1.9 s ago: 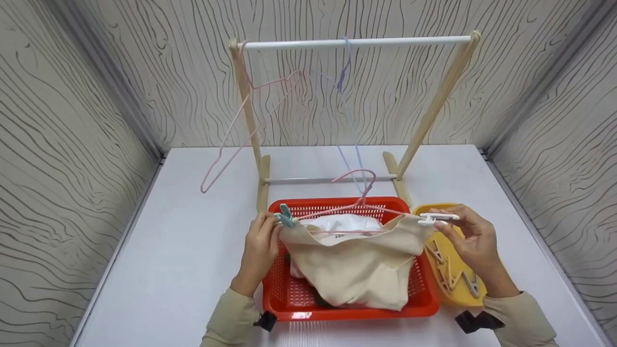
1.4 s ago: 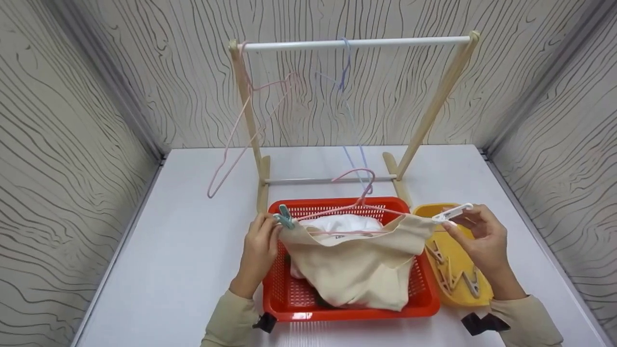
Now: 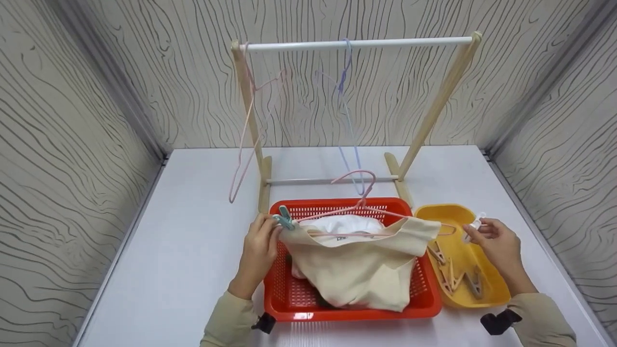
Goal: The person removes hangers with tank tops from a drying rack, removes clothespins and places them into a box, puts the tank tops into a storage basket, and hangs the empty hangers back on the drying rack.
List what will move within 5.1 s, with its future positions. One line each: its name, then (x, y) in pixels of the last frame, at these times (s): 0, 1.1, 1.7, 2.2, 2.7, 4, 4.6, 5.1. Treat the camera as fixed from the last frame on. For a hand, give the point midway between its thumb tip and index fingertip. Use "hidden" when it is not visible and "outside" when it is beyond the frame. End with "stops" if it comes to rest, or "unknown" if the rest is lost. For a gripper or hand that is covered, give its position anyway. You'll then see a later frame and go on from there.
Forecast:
white clothespin: (474, 227) (459, 251) (453, 256) stops
right hand: (476, 233) (464, 263) (464, 263) (462, 261) (461, 249) (448, 230) (400, 239) (361, 246)

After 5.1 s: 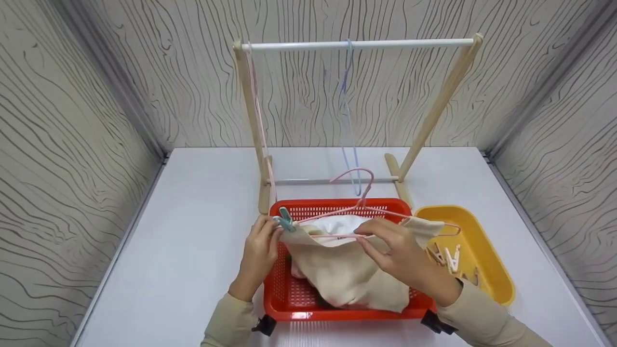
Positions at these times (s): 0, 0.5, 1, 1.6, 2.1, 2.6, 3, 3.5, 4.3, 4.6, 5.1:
beige tank top: (351, 272) (345, 278) (344, 277) (342, 278) (340, 278) (340, 280) (340, 281) (340, 282) (344, 284) (346, 286) (345, 278)
teal clothespin: (284, 220) (284, 220) (285, 220) (287, 221) (287, 222) (286, 222) (285, 221) (285, 222) (295, 230) (306, 235) (329, 238)
right hand: (361, 246) (327, 242) (296, 229) (290, 229) (292, 230) (292, 231) (291, 229) (289, 229) (302, 238) (310, 243) (335, 247)

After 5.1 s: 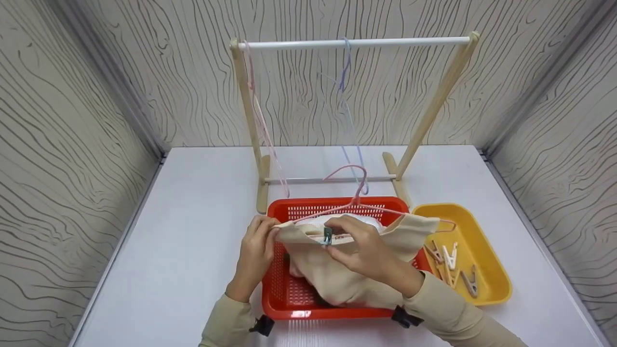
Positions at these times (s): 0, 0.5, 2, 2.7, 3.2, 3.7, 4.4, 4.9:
beige tank top: (343, 277) (345, 271) (353, 267) stops
teal clothespin: (327, 237) (345, 235) (426, 225) (454, 216) (467, 216) (465, 217) (449, 227) (449, 236)
right hand: (333, 245) (351, 244) (433, 233) (461, 222) (476, 220) (474, 220) (456, 229) (456, 236)

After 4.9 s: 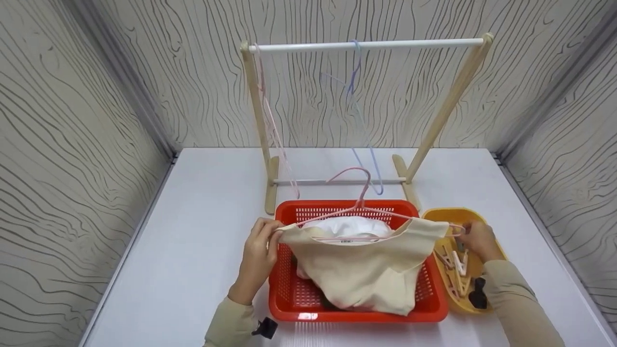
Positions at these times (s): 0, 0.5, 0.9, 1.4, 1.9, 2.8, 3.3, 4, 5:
pink wire hanger: (360, 216) (360, 216) (361, 216) (360, 216) (361, 216) (363, 217) (362, 215) (357, 216) (340, 219)
left hand: (292, 237) (291, 237) (291, 237) (292, 238) (293, 238) (294, 238) (293, 237) (301, 232) (303, 230)

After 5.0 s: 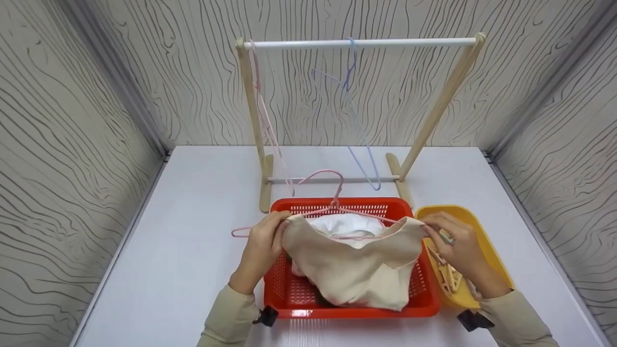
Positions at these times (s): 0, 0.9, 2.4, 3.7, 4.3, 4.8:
pink wire hanger: (335, 216) (324, 207) (324, 207) (348, 214) (360, 213) (379, 212)
left hand: (298, 227) (290, 224) (292, 225) (315, 226) (313, 225) (305, 222)
right hand: (427, 233) (442, 233) (431, 228) (421, 232) (432, 230) (453, 230)

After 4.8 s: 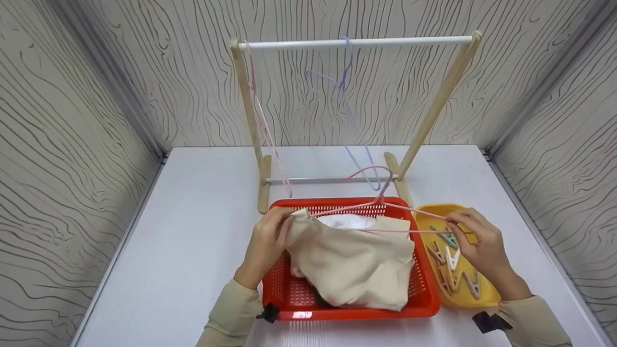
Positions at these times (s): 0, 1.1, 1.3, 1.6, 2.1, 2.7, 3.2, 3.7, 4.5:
pink wire hanger: (377, 212) (424, 202) (426, 201) (428, 199) (433, 194) (430, 175) (432, 140) (429, 112) (423, 114)
left hand: (303, 224) (291, 222) (290, 222) (306, 234) (320, 261) (312, 248) (308, 238) stops
right hand: (451, 229) (503, 233) (505, 234) (506, 233) (511, 233) (507, 212) (503, 181) (499, 157) (483, 157)

